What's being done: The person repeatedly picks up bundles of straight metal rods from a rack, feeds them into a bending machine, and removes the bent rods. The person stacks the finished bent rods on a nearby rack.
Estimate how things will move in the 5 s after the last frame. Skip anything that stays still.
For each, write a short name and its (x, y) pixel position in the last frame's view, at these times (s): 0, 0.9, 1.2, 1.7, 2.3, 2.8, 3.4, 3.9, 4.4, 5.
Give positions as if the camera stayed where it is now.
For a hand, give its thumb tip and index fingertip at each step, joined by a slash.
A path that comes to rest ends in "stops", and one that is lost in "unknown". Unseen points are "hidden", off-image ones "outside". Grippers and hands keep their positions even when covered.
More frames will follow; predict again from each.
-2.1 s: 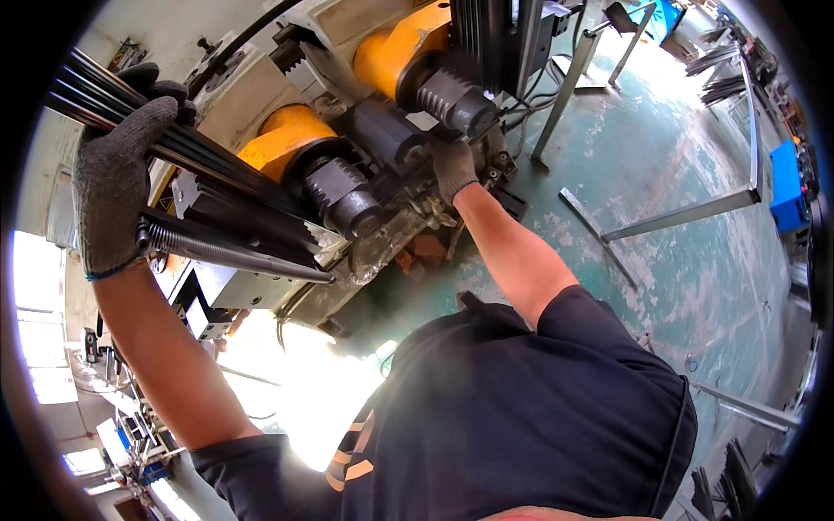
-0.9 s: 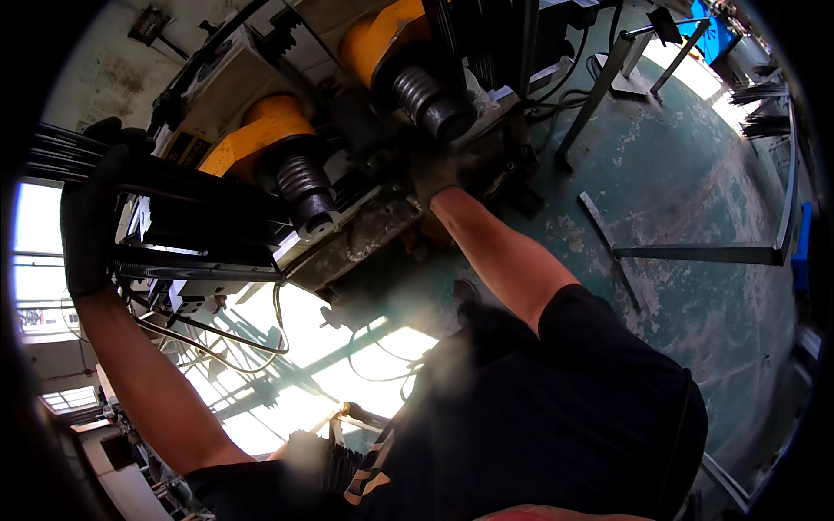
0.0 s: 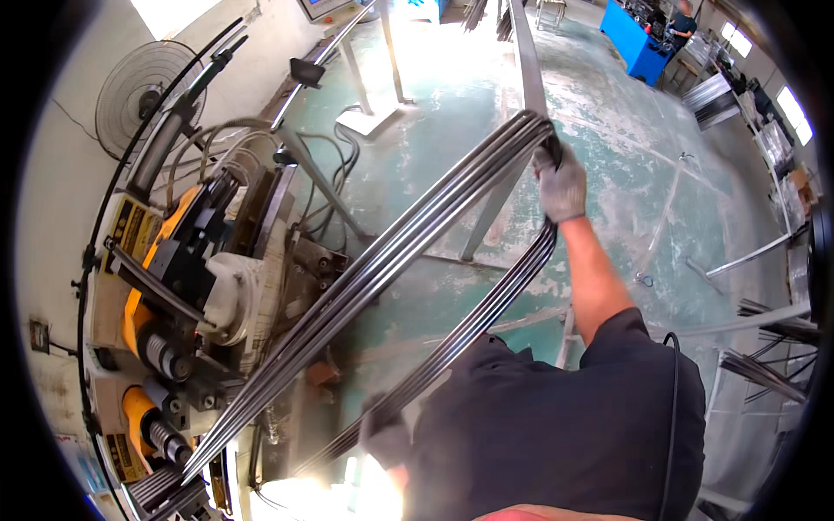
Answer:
bundle of dark metal rods: (545, 143) hidden hidden hidden hidden hidden hidden hidden hidden (424, 131)
left hand: (360, 415)/(366, 401) (439, 481)/(433, 478) outside outside outside outside outside outside outside outside
right hand: (541, 148)/(542, 149) (477, 289)/(479, 276) (409, 415)/(399, 407) outside outside outside outside (346, 501)/(344, 498) (338, 413)/(333, 415) (268, 374)/(269, 375)

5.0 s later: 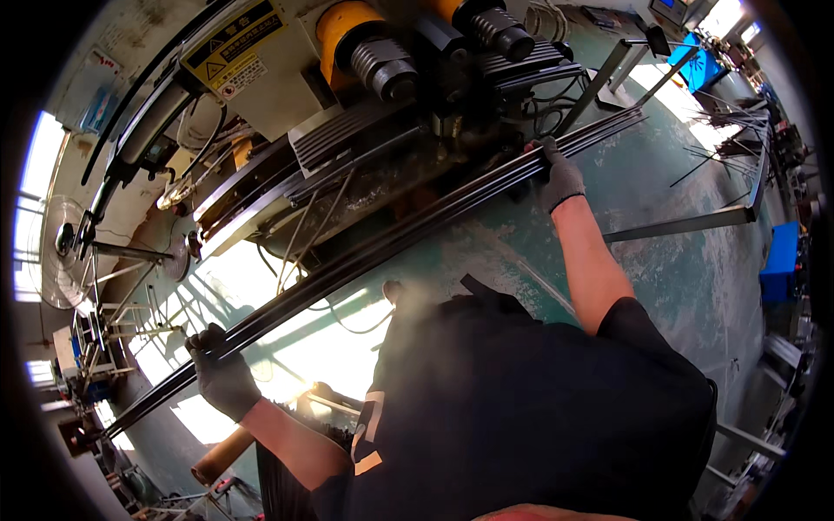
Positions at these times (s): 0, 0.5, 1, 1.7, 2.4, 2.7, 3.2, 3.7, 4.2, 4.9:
bundle of dark metal rods: (371, 250) (398, 150) (420, 116) (411, 126) (377, 128) (360, 136) (313, 154) (261, 184) (257, 189) (319, 157)
left hand: (194, 351)/(193, 334) (197, 253)/(196, 242) (208, 237)/(218, 226) (207, 226)/(213, 213) (219, 213)/(224, 206) (232, 205)/(240, 192) (186, 256)/(193, 236) (144, 310)/(148, 298) (143, 298)/(147, 287) (146, 321)/(155, 302)
right hand: (543, 142)/(536, 144) (492, 86)/(490, 90) (484, 60)/(475, 62) (470, 69)/(464, 74) (505, 134)/(499, 139) (487, 147)/(484, 151) (458, 169)/(459, 178) (467, 256)/(469, 266) (460, 254)/(463, 257) (443, 246)/(447, 245)

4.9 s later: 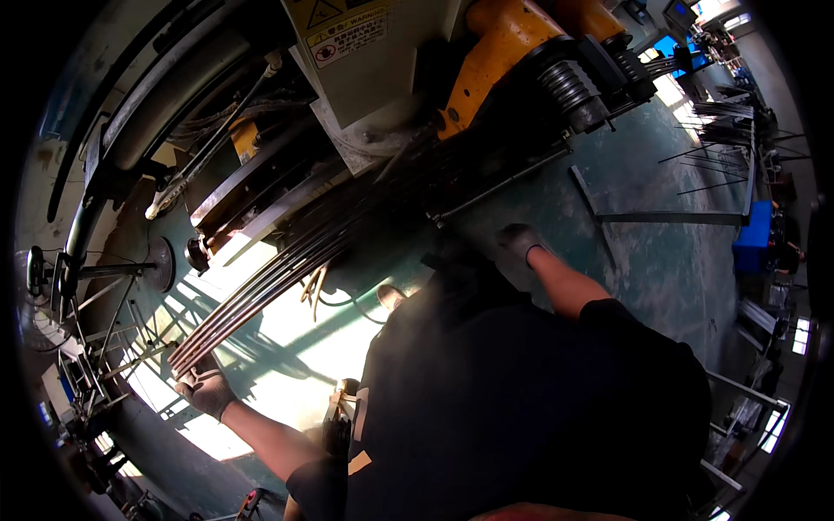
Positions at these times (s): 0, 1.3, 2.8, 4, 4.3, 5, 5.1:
bundle of dark metal rods: (443, 163) (480, 126) (512, 35) (525, 26) (520, 23) (466, 15) (471, 31)
left hand: (175, 380)/(178, 350) (365, 264)/(363, 257) outside outside outside outside outside
right hand: (503, 241)/(505, 239) (567, 194)/(563, 201) (561, 84)/(566, 80) (562, 83)/(561, 82) (563, 82)/(559, 81) (562, 81)/(546, 78) (558, 81)/(545, 77)

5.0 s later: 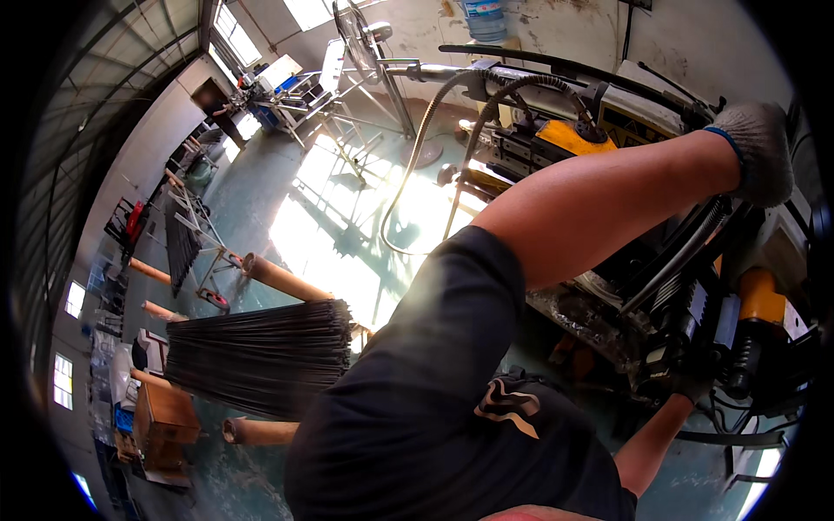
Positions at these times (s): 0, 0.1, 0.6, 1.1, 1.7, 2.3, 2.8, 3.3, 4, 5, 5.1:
bundle of dark metal rods: (697, 234) (690, 247) (654, 205) (646, 202) (652, 450) hidden hidden hidden hidden hidden hidden
left hand: (765, 176)/(757, 171) (768, 174)/(757, 168) (768, 160)/(769, 153) (752, 130)/(739, 112) (696, 248)/(700, 217) outside/(589, 518) outside (525, 519)/(529, 514) (252, 438)/(249, 431) (228, 408)/(230, 408) (228, 408)/(230, 408)
right hand: (710, 355)/(704, 342) (708, 352)/(705, 343) (700, 350)/(702, 343) (700, 342)/(701, 336) (679, 444)/(677, 441) unknown

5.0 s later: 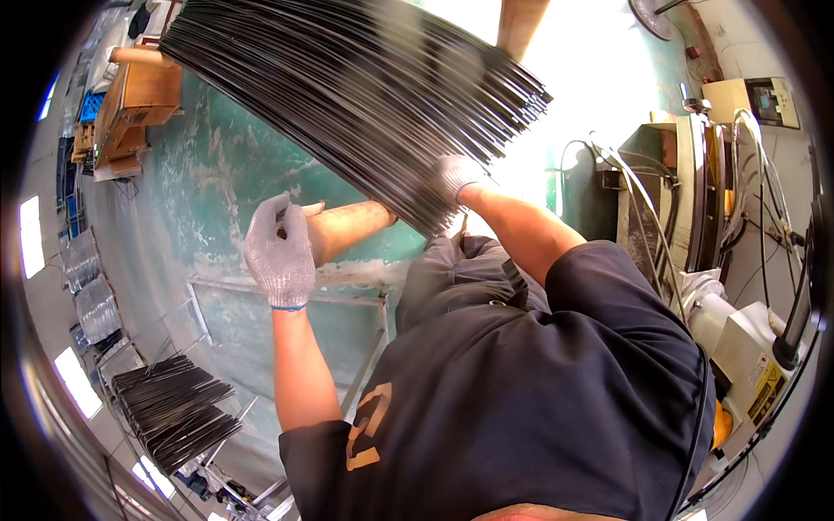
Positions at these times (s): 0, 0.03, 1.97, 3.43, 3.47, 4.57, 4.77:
bundle of dark metal rods: (332, 111) (332, 106) (543, 284) (686, 419) (685, 419) (698, 455) (700, 454)
left hand: (289, 209)/(289, 203) (289, 209)/(289, 202) (562, 257)/(570, 259) (740, 286)/(733, 298) (739, 290)/(732, 302) (739, 284)/(738, 294) (738, 294)/(737, 301)
right hand: (437, 175)/(446, 177) (439, 174)/(447, 178) (588, 412)/(590, 403) (660, 450)/(663, 443) (659, 449)/(662, 443) (632, 447)/(632, 439) (622, 437)/(619, 430)

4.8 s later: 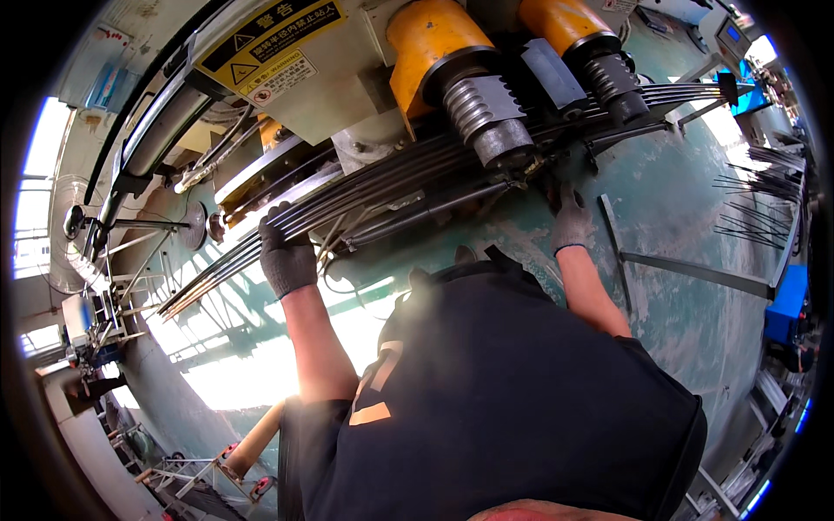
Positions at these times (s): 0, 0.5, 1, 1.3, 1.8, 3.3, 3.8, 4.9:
bundle of dark metal rods: (443, 156) (383, 175) (220, 275) (192, 293) (204, 289) (434, 151) (434, 151) (360, 34)
left hand: (261, 225)/(268, 213) (274, 223)/(291, 203) (175, 308)/(179, 292) (169, 311)/(173, 298) (168, 305)/(169, 294) (319, 253)/(319, 249) (294, 261)/(302, 256) unknown
right hand: (567, 181)/(562, 181) (521, 189)/(520, 185) (535, 229)/(532, 239) (522, 260)/(516, 269) (506, 274)/(515, 268) (514, 237)/(518, 231) (532, 204)/(531, 201) (556, 102)/(556, 97)

